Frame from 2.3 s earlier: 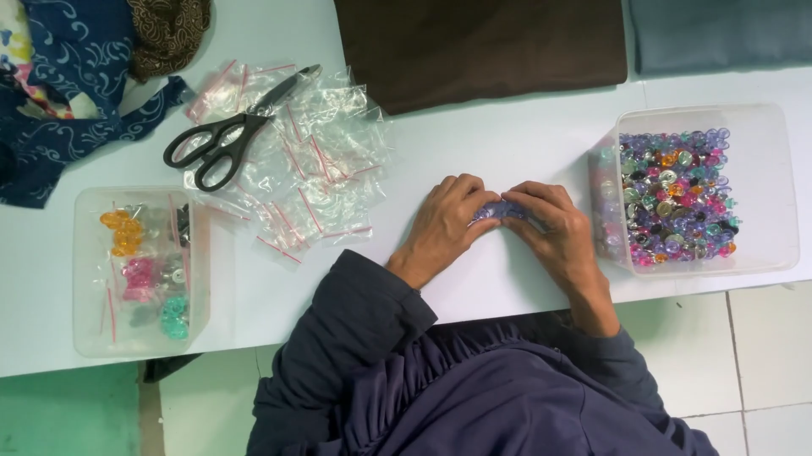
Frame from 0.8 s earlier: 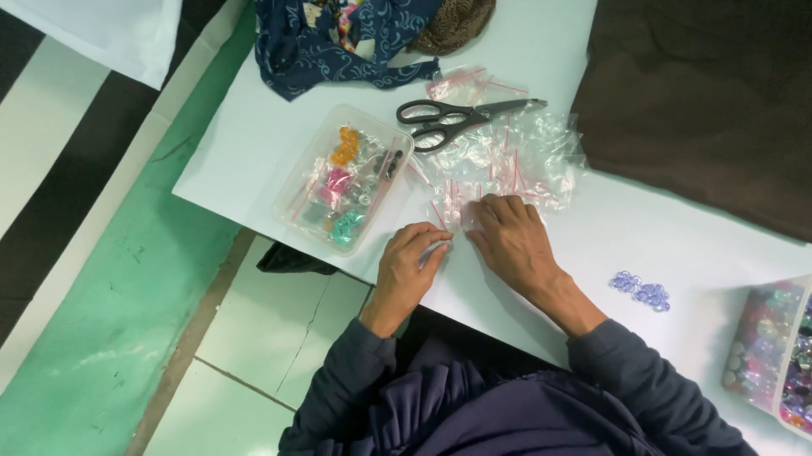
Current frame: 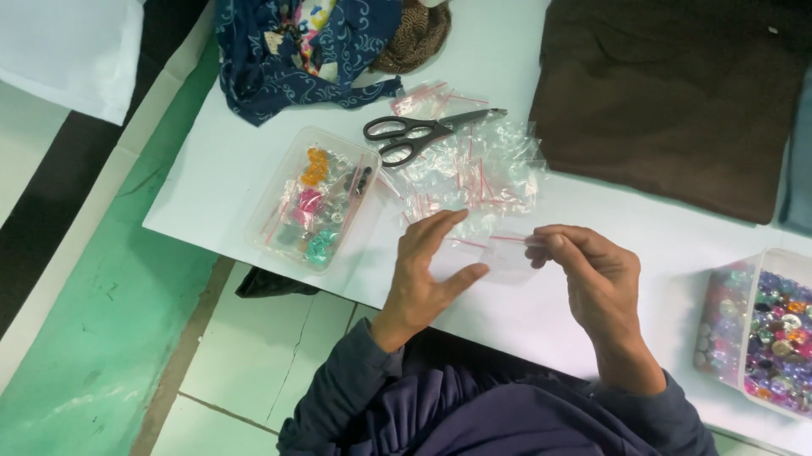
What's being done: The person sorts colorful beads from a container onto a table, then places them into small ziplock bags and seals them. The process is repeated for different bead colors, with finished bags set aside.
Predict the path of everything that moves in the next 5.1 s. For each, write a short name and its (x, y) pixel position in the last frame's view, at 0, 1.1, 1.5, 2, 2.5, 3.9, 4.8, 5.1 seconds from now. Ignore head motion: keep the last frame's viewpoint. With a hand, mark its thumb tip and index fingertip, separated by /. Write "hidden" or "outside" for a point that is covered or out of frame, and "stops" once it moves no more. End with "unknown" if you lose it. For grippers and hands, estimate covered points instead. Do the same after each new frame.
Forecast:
small clear ziplock bag with red strip: (510, 257) (594, 286) (590, 286) (576, 258) (576, 281) (579, 257) (589, 265) (576, 281)
left hand: (486, 269)/(465, 217) (604, 293)/(597, 286) (611, 307)/(627, 261) (599, 284)/(594, 236) (598, 312)/(593, 259) (608, 289)/(599, 227) (616, 297)/(605, 238) (601, 310)/(595, 260)
right hand: (553, 237)/(536, 233) (596, 298)/(603, 299) (594, 297)/(600, 312) (651, 282)/(654, 278) (600, 280)/(603, 273) (630, 268)/(634, 262) (609, 281)/(614, 273) (612, 277)/(617, 271)

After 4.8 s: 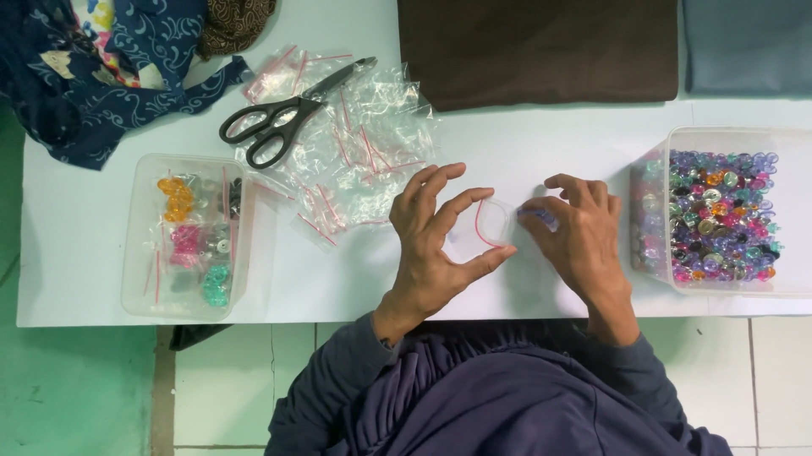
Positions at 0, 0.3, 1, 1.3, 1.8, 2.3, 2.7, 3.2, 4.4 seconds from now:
small clear ziplock bag with red strip: (482, 227) (489, 235) (499, 238) (494, 230) (499, 235) (494, 220) (502, 232) (500, 227) (507, 234)
bunch of translucent purple beads: (535, 215) (538, 221) (539, 217) (540, 221) (478, 243) (485, 224) (483, 243) (488, 231) (489, 245)
left hand: (518, 251)/(490, 191) (520, 258)/(501, 208) (528, 264)/(511, 213) (523, 255)/(505, 203) (529, 256)/(510, 207) (522, 248)/(496, 187) (530, 254)/(512, 205) (532, 256)/(509, 193) (537, 257)/(520, 208)
right hand: (528, 219)/(531, 209) (520, 222)/(524, 213) (545, 207)/(546, 201) (550, 209)/(551, 203) (546, 213)/(549, 204) (562, 199)/(568, 197) (547, 203)/(551, 198) (555, 203)/(553, 199) (542, 225)/(546, 207)

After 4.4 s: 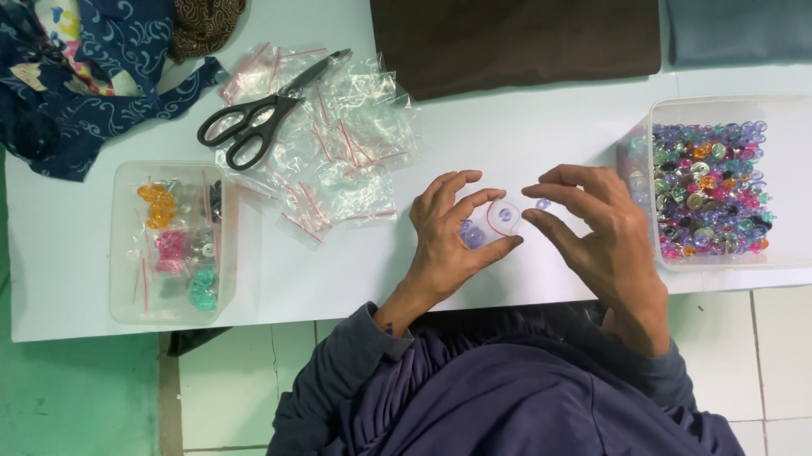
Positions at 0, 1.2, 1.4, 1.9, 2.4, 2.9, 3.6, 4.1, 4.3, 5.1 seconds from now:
small clear ziplock bag with red strip: (491, 223) (482, 179) (486, 172) (497, 155) (499, 155) (504, 147) (500, 168) (497, 162) stops
bunch of translucent purple beads: (472, 234) (468, 195) (474, 190) (486, 181) (490, 185) (489, 174) (480, 184) stops
left hand: (523, 244)/(503, 195) (514, 195)/(472, 161) (524, 183)/(479, 150) (486, 170)/(482, 166) (483, 179)/(481, 173) (490, 179)/(488, 151) (481, 162)/(480, 162) (478, 180)/(476, 173) stops
right hand: (525, 211)/(527, 193) (496, 227)/(507, 180) (493, 189)/(496, 184) (489, 179)/(491, 168) (497, 175)/(496, 168) (498, 180)/(502, 168) (486, 193)/(491, 180) (497, 174)/(498, 175) (502, 172)/(505, 174) (491, 185)/(505, 179)

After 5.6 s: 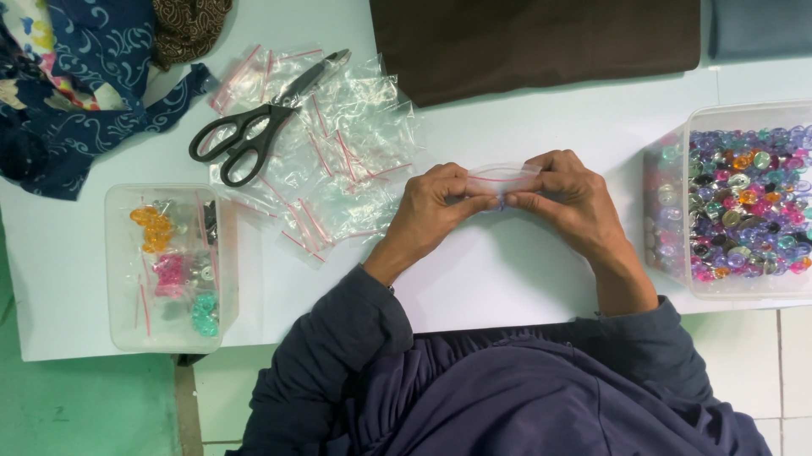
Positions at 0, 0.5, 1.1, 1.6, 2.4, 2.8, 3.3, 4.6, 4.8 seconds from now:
small clear ziplock bag with red strip: (502, 186) (494, 173) (513, 190) (521, 209) (510, 187) (507, 186) (508, 204) stops
bunch of translucent purple beads: (500, 204) (502, 209) (512, 225) (517, 235) (507, 212) (508, 215) (505, 223) stops
left hand: (497, 204)/(488, 204) (499, 207)/(487, 212) (510, 223)/(492, 223) (518, 236)/(492, 229) (505, 211)/(497, 204) (508, 214)/(492, 212) (506, 205)/(495, 201) (496, 192)/(496, 188) (498, 196)/(498, 194)
right hand: (508, 201)/(513, 197) (511, 197)/(514, 190) (517, 196)/(521, 192) (512, 205)/(516, 194) (507, 206)/(512, 193) (503, 209)/(508, 194) (521, 197)/(527, 186) (534, 186)/(538, 178) (535, 188)/(540, 182)

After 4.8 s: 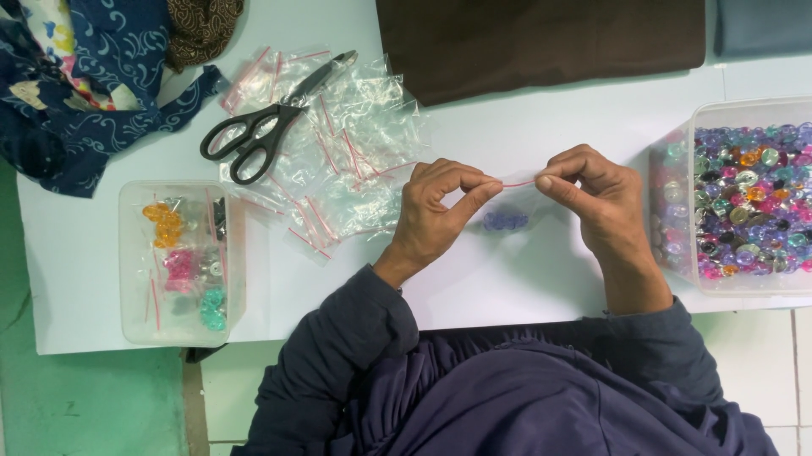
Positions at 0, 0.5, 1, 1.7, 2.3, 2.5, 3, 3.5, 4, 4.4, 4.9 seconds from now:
small clear ziplock bag with red strip: (510, 201) (513, 201) (514, 202) (520, 204) (509, 190) (502, 193) (508, 192) (501, 193) (505, 186) (517, 175) (404, 244)
bunch of translucent purple beads: (504, 220) (507, 213) (505, 212) (507, 219) (501, 209) (486, 216) (486, 219) (486, 216) (488, 221) (502, 212) (411, 280)
left hand: (497, 188)/(498, 186) (504, 192)/(502, 184) (500, 191)/(498, 187) (510, 199)/(509, 191) (511, 193)/(507, 190) (501, 189)/(498, 186) (504, 193)/(501, 190) (499, 189)/(496, 186) (501, 195)/(496, 167) (504, 199)/(503, 197) (388, 283)/(395, 273)
right hand: (536, 182)/(541, 175) (524, 198)/(524, 179) (540, 180)/(544, 175) (501, 209)/(505, 197) (509, 201)/(510, 193) (492, 208)/(496, 203) (480, 218)/(486, 207) (488, 209)/(488, 207) (487, 211)/(493, 212) (507, 194)/(509, 197) (427, 253)/(423, 249)

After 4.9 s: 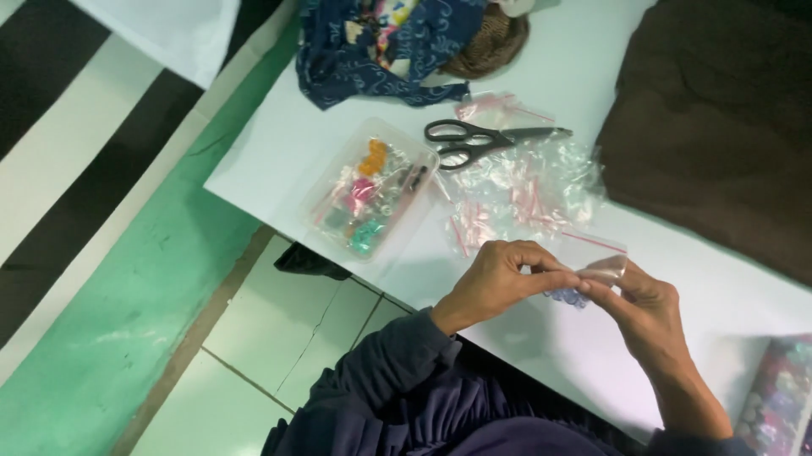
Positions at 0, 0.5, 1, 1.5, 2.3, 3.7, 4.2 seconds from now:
small clear ziplock bag with red strip: (581, 267) (381, 263) (364, 266) (350, 206) (363, 205) (371, 209) (372, 212)
bunch of translucent purple beads: (567, 296) (388, 293) (376, 292) (366, 227) (376, 219) (378, 224) (382, 225)
left hand: (572, 283)/(577, 280) (380, 277)/(385, 280) (325, 245)/(333, 244) (324, 185)/(323, 189) (337, 188)/(333, 188) (345, 196)/(351, 176) (344, 193)/(362, 178)
right hand: (579, 287)/(574, 283) (407, 291)/(396, 247) (400, 277)/(379, 231) (379, 209)/(358, 162) (386, 202)/(375, 198) (399, 206)/(379, 188) (393, 198)/(380, 190)

